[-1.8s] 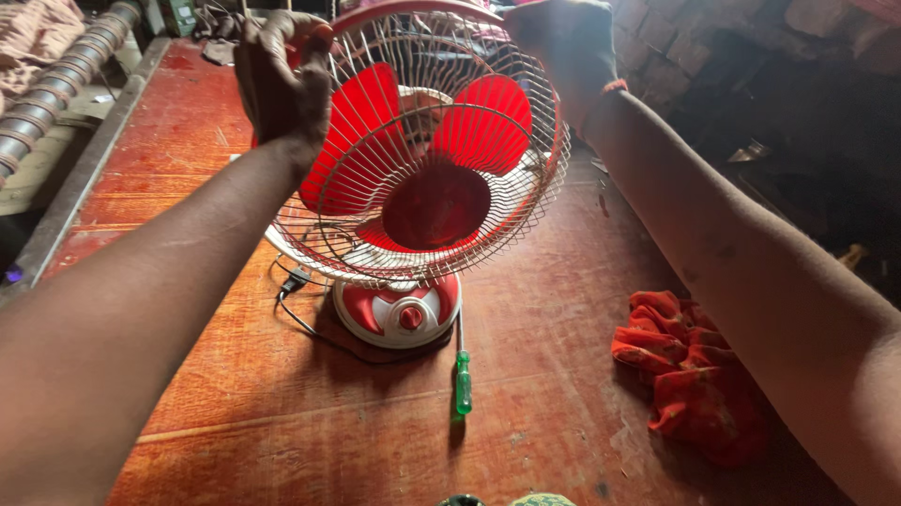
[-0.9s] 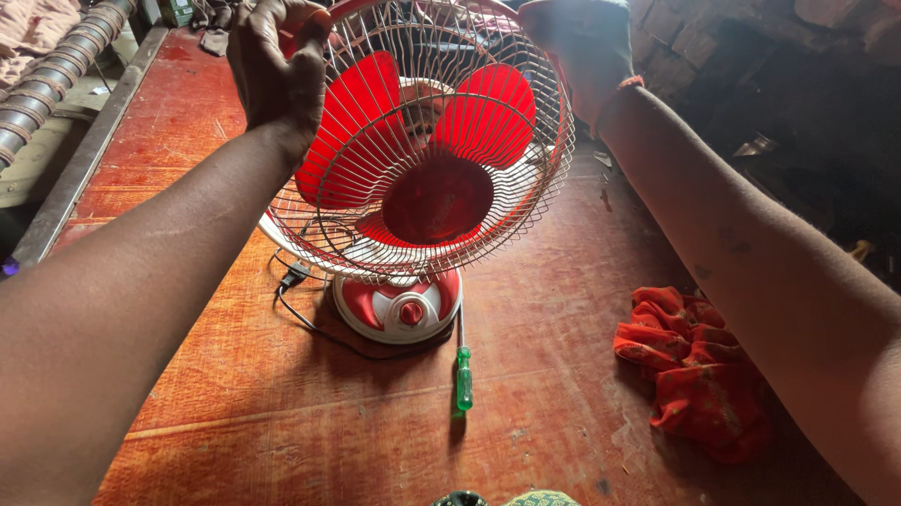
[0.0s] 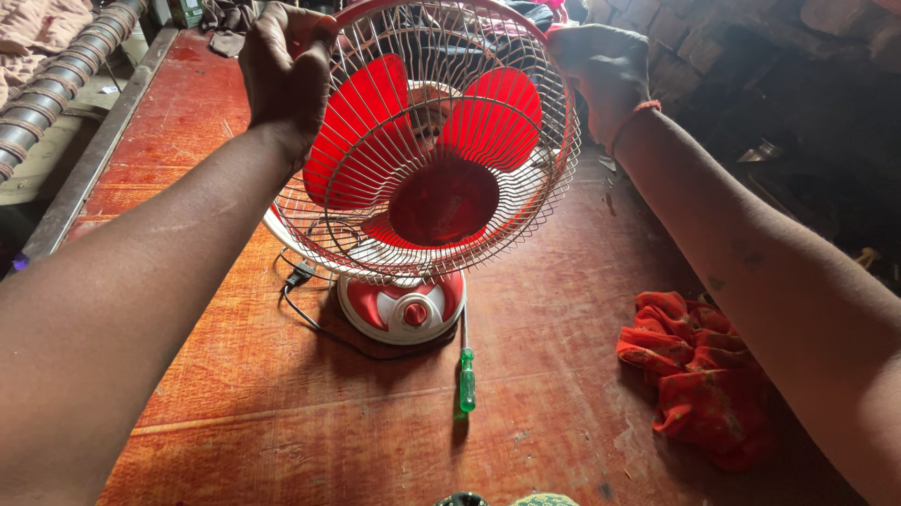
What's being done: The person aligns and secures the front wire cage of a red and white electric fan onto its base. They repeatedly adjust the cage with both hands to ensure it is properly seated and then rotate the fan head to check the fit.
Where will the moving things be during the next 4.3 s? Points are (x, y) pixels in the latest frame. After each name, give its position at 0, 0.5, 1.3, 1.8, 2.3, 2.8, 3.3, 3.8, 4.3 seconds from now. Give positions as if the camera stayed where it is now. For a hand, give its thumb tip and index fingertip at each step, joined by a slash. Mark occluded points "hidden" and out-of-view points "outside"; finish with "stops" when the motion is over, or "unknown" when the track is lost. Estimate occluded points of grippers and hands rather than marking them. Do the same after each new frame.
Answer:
left hand: (326, 23)/(325, 25) (332, 25)/(320, 29) (292, 39)/(291, 20) (290, 38)/(287, 24) (287, 38)/(287, 23) (291, 42)/(290, 28) (288, 44)/(276, 32) stops
right hand: (555, 50)/(552, 35) (567, 53)/(556, 36) (557, 51)/(553, 37) (558, 51)/(562, 36) (556, 53)/(561, 38) (560, 53)/(566, 42) (562, 53)/(572, 50) stops

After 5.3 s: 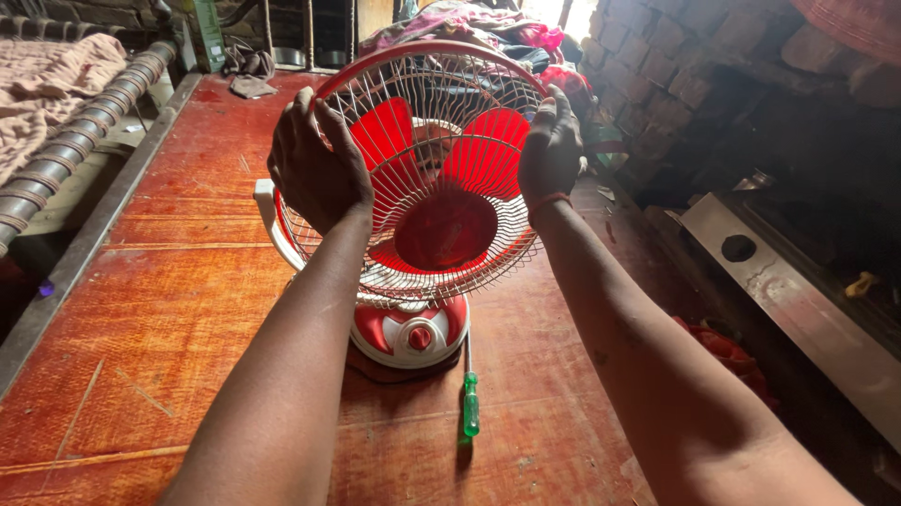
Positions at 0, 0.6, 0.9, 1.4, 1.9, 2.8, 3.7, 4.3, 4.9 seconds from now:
left hand: (319, 103)/(302, 89) (321, 104)/(305, 88) (322, 102)/(304, 85) (316, 105)/(298, 88) (320, 103)/(268, 124) (327, 107)/(270, 126) (324, 107)/(273, 114) stops
right hand: (549, 109)/(557, 95) (485, 64)/(498, 46) (466, 78)/(496, 46) (464, 78)/(503, 46) (466, 86)/(516, 56) (483, 83)/(524, 61) stops

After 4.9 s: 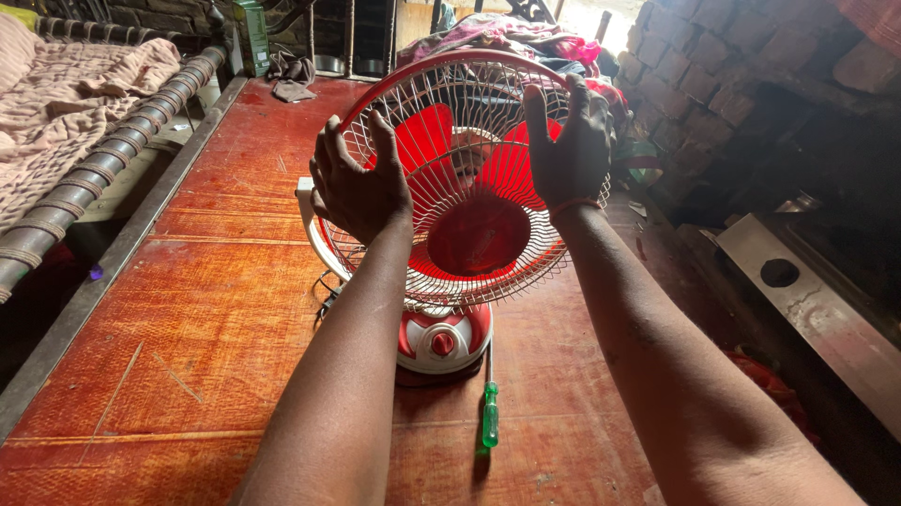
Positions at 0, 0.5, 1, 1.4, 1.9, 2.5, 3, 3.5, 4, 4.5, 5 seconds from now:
left hand: (378, 115)/(328, 118) (379, 116)/(345, 104) (378, 114)/(349, 96) (378, 113)/(349, 95) (374, 112)/(348, 95) (376, 114)/(350, 98) (376, 115)/(350, 98) (376, 112)/(349, 94) (376, 112)/(349, 94) (413, 43)/(412, 68) (473, 59)/(459, 55)
right hand: (528, 94)/(571, 73) (534, 92)/(565, 72) (533, 91)/(552, 67) (534, 90)/(553, 67) (530, 89)/(556, 64) (529, 90)/(554, 64) (530, 94)/(555, 67) (530, 91)/(555, 64) (532, 92)/(554, 61) (524, 74)/(524, 58) (489, 56)/(496, 42)

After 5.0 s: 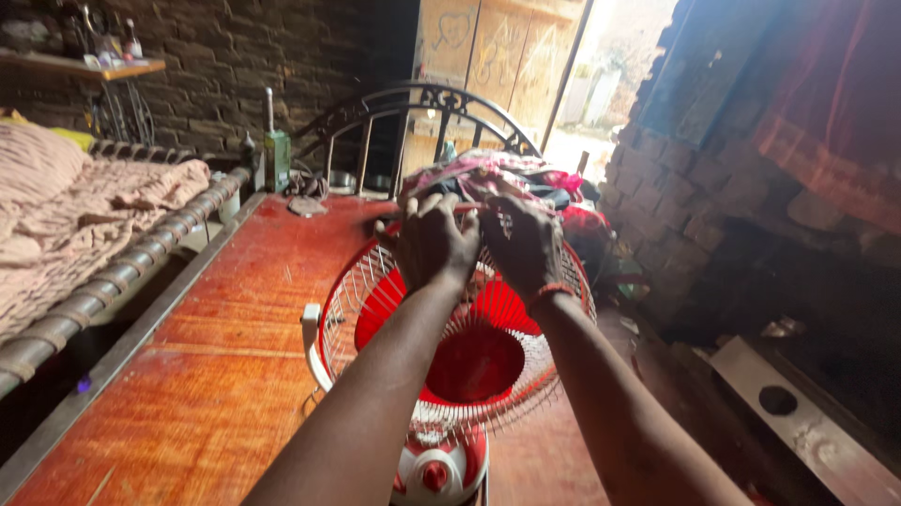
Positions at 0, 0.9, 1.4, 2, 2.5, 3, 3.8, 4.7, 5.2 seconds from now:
left hand: (469, 213)/(457, 208) (469, 214)/(448, 195) (469, 214)/(450, 195) (472, 215)/(450, 196) (471, 211)/(453, 192) stops

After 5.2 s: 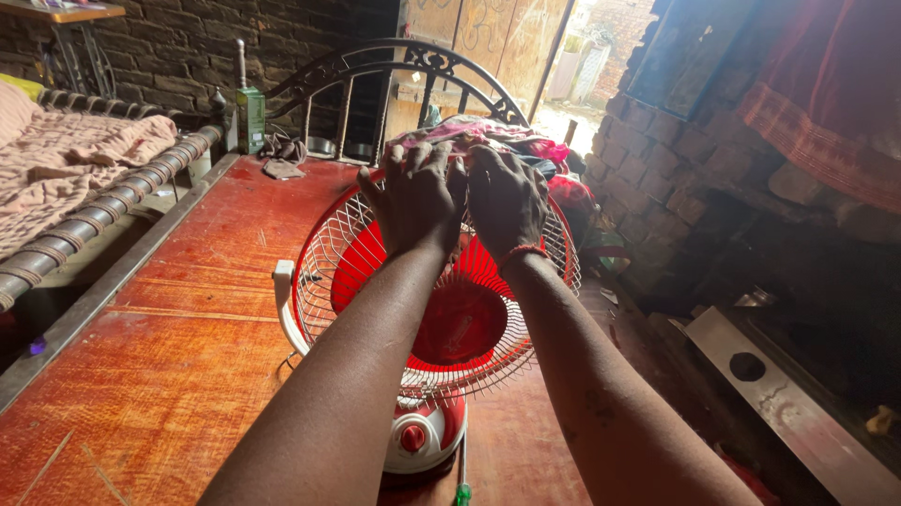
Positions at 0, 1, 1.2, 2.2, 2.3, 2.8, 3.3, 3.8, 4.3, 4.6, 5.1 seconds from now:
left hand: (460, 161)/(436, 142) (458, 163)/(436, 144) (460, 161)/(436, 141) (469, 203)/(403, 153) (467, 205)/(398, 153) (459, 202)/(396, 155) (455, 200)/(395, 156) (452, 201)/(393, 157) (453, 199)/(392, 152) stops
right hand: (471, 163)/(472, 151) (470, 164)/(473, 152) (473, 164)/(474, 152) (478, 187)/(491, 150) stops

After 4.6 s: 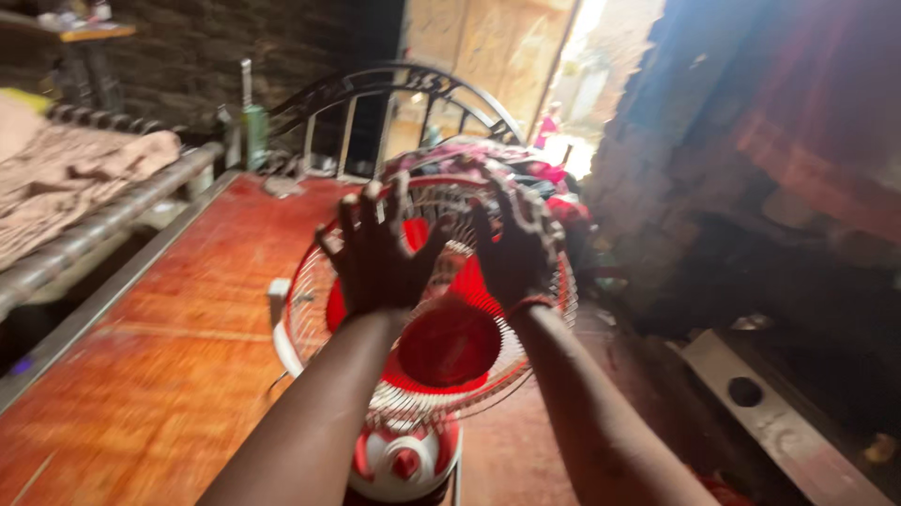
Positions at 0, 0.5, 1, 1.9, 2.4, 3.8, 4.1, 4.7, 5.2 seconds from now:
left hand: (447, 225)/(393, 171) (451, 223)/(391, 174) (448, 222)/(391, 173) (452, 218)/(394, 170) (450, 218)/(392, 168) (441, 217)/(421, 174) (442, 226)/(416, 177) (448, 229)/(387, 178) (447, 233)/(388, 178)
right hand: (471, 204)/(490, 169) (471, 206)/(489, 174) (471, 205)/(490, 172) (475, 204)/(491, 171) (474, 203)/(495, 174) (466, 201)/(489, 174) (474, 204)/(498, 176) (511, 212)/(532, 198) (460, 194)/(491, 171)

